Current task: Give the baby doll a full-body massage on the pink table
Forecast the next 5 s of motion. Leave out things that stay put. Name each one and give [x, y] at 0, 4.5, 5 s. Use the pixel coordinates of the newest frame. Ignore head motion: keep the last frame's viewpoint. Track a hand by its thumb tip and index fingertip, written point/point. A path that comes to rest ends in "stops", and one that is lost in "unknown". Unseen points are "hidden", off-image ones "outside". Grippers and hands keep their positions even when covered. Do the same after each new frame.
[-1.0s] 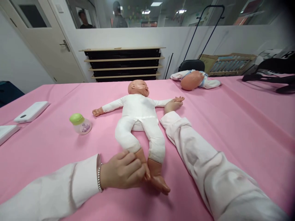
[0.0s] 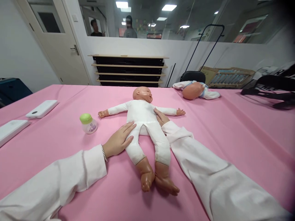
left hand: [133, 137]/[136, 125] [161, 94]/[162, 94] [168, 98]/[168, 98]
right hand: [154, 113]/[153, 109] [182, 106]/[178, 105] [182, 106]/[178, 107]

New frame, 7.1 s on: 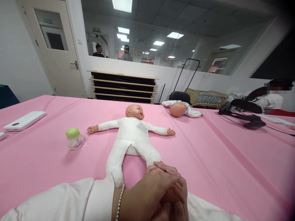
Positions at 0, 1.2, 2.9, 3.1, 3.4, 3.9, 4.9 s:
left hand: [173, 199]/[187, 176] outside [90, 123]/[92, 123] [91, 125]/[93, 124] [95, 124]/[94, 123] unknown
right hand: [179, 199]/[166, 170] [154, 154]/[146, 153] [91, 123]/[89, 123] [90, 123]/[90, 123] [93, 117]/[92, 123] [90, 147]/[87, 142] [102, 196]/outside

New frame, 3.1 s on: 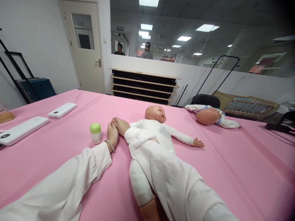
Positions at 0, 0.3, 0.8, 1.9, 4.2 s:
baby doll with white cloth body: [154, 135] [155, 135] hidden [161, 144] [162, 144]
right hand: [114, 120]/[113, 120] [117, 115]/[115, 120] [115, 146]/[112, 139] [135, 206]/outside [143, 213]/[136, 209]

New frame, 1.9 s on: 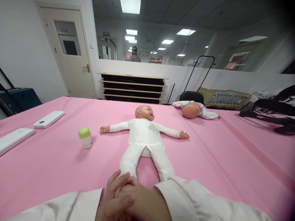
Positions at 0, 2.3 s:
left hand: [128, 215]/[127, 197] [120, 211]/[129, 190]
right hand: [122, 195]/outside [130, 200]/[125, 199]

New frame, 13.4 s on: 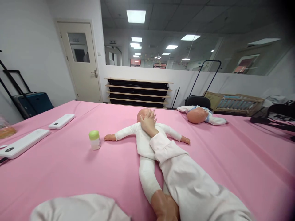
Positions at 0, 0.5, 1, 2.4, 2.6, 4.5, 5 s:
baby doll with white cloth body: [148, 144] [152, 135] [152, 137] [151, 141] [152, 142] [153, 137] [153, 137]
small bottle with green cap: [95, 140] [95, 140] [95, 140] [95, 140] [95, 140] [113, 138] [110, 137]
right hand: [141, 116]/[150, 110] [152, 157]/[143, 150] [162, 143]/[162, 134] [149, 111]/[150, 111] [151, 112]/[152, 111] [132, 133]/[120, 141] [135, 131]/[117, 142]

